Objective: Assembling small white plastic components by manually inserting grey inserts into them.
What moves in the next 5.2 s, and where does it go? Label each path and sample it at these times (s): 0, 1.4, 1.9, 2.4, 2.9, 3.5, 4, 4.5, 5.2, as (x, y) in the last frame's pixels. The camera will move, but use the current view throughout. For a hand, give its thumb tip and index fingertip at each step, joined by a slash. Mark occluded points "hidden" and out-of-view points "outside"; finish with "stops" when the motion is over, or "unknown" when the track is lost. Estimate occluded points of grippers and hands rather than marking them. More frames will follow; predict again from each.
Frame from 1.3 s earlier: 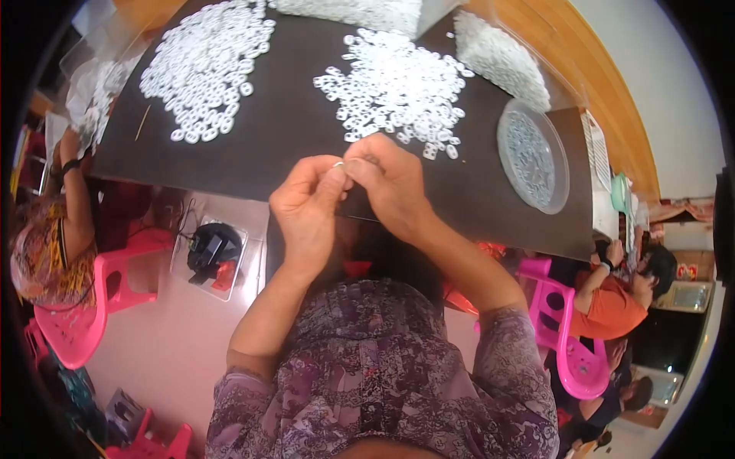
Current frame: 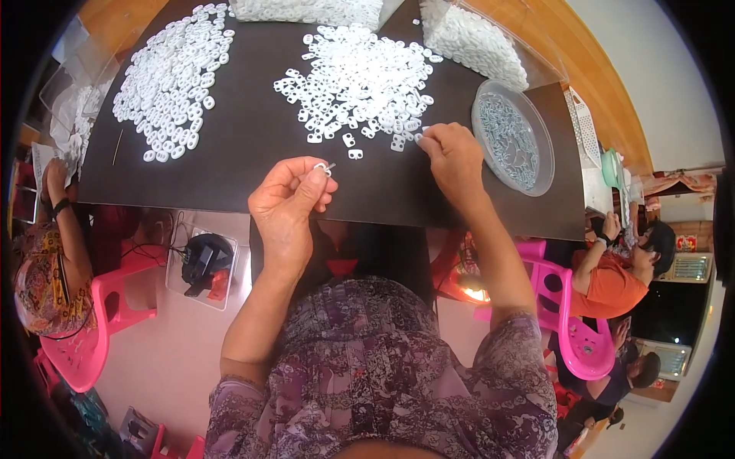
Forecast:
small white plastic inner piece: (322, 170) (313, 166) (309, 168) (305, 169) (302, 170) (304, 169) (306, 172) hidden hidden
white oval two-hole plastic shell: hidden (334, 166) (326, 161) (326, 158) (319, 157) (314, 161) (309, 166) (305, 166) (311, 170)
small grey metal spring: (331, 166) (323, 165) (318, 165) (314, 165) (311, 167) hidden hidden hidden hidden
left hand: (319, 168)/(322, 165) (308, 167)/(315, 164) (306, 168)/(313, 165) (301, 171)/(308, 165) (301, 173)/(305, 164) (303, 172)/(308, 163) (307, 176)/(304, 152) stops
right hand: (428, 139)/(432, 138) (343, 161)/(332, 156) (336, 160)/(325, 151) (332, 158)/(324, 144) (328, 159)/(320, 146) (326, 162)/(318, 152) (323, 163)/(315, 157) (320, 174)/(310, 158) (320, 180)/(313, 156)

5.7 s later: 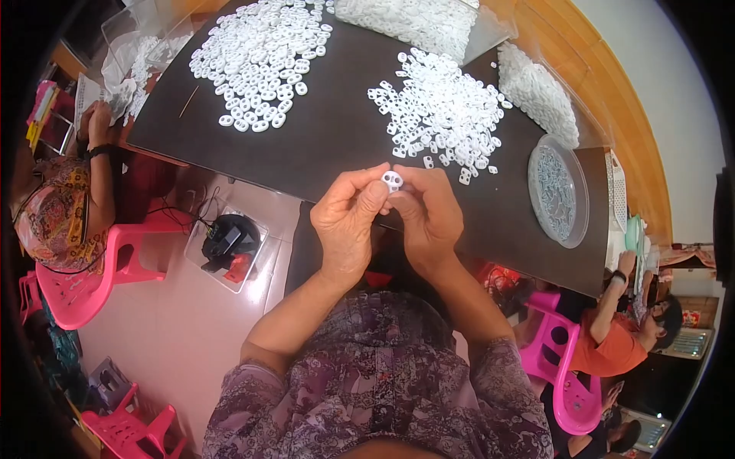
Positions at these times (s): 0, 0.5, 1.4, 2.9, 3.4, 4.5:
white oval two-hole plastic shell: (393, 180) (387, 185) (385, 199) hidden hidden hidden
left hand: (380, 184)/(384, 169) (374, 187)/(380, 177) (373, 194)/(378, 192) (385, 171)/(386, 156) (388, 184)/(391, 172) (404, 181)/(411, 168)
right hand: (394, 193)/(400, 170) (386, 193)/(394, 177) (384, 199)/(393, 188) (559, 80)/(554, 67) (465, 69)/(468, 66) (493, 114)/(488, 104)

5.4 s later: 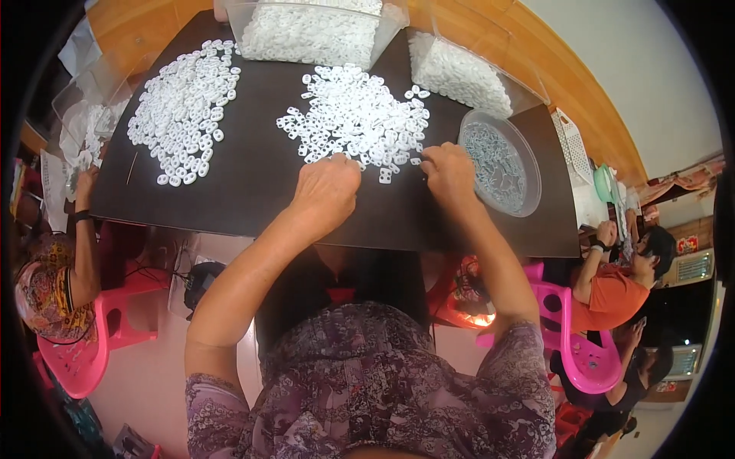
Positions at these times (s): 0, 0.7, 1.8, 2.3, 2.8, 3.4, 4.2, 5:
left hand: (348, 189)/(344, 183) (347, 197)/(347, 192) (341, 200)/(341, 200) (341, 201)/(340, 202) (340, 205)/(341, 204) (339, 209)/(337, 209) (343, 208)/(343, 206) (347, 209)/(346, 207)
right hand: (425, 164)/(426, 156) (423, 152)/(424, 146) (392, 151)/(394, 145) (408, 160)/(409, 155) (414, 169)/(414, 166) (469, 153)/(473, 145) (423, 154)/(423, 157) (400, 200)/(401, 193)

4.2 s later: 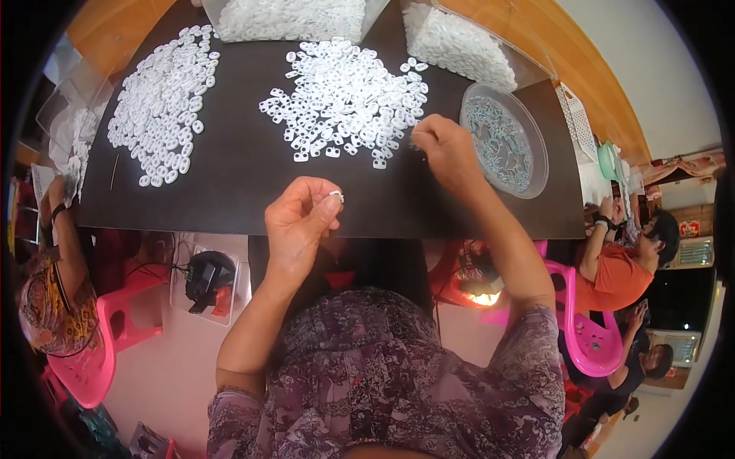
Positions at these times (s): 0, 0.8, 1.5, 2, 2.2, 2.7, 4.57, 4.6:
small white plastic inner piece: (336, 196) (341, 196) (335, 195) (313, 188) (318, 187) stops
small grey metal spring: hidden (386, 181) (341, 178) (340, 181) (340, 183) (338, 186) (329, 190) (329, 190)
left hand: (337, 195)/(337, 193) (341, 196)/(340, 194) (333, 194)/(335, 192) (309, 190)/(311, 185) (315, 187)/(318, 185) (324, 188)/(326, 186) stops
right hand: (423, 131)/(424, 134) (399, 182)/(401, 175) (386, 175)/(393, 173) (346, 170)/(347, 168) (351, 169)/(352, 170) (350, 184)/(347, 172) (337, 186)/(335, 181) (337, 186)/(336, 181)

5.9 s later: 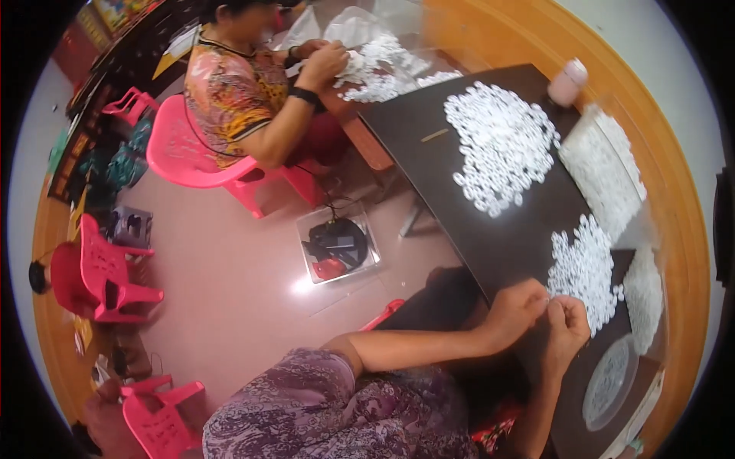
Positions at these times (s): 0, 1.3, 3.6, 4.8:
right hand: (555, 303)/(554, 303) (552, 314)/(553, 307) (575, 339)/(579, 336) (555, 312)/(556, 301)

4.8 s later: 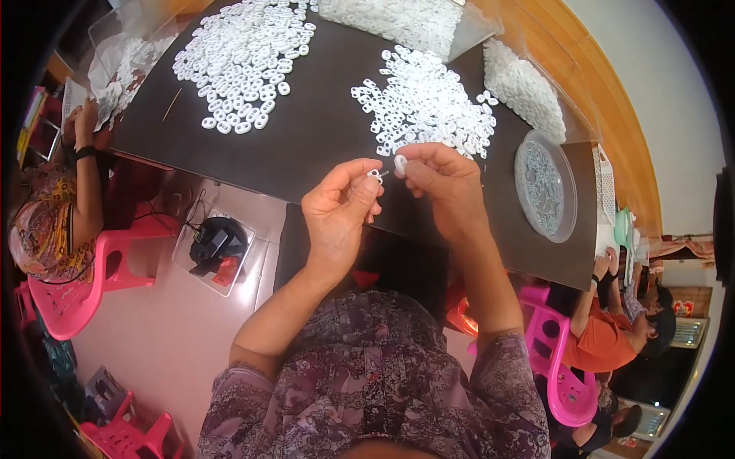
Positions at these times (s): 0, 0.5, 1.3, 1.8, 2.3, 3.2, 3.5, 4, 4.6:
small white plastic inner piece: (376, 176) (366, 178) (367, 183) hidden hidden (367, 195) (365, 196) (364, 198) (357, 202)
white oval two-hole plastic shell: (400, 165) (381, 168) (371, 176) (370, 178) (370, 176) (371, 187) (367, 185) (362, 187) (357, 193)
left hand: (376, 177)/(378, 164) (367, 181)/(371, 171) (367, 186)/(367, 161) (365, 184)/(367, 162) (360, 177)/(366, 164) (359, 190)/(365, 169) (358, 189)/(361, 168) (358, 190)/(355, 170) (349, 193)/(349, 181)
right hand: (408, 167)/(402, 155) (390, 170)/(385, 157) (386, 180)/(377, 169) (383, 186)/(377, 167) (376, 184)/(373, 162) (364, 201)/(377, 174) (376, 193)/(374, 175) (375, 191)/(368, 176) (356, 204)/(359, 180)

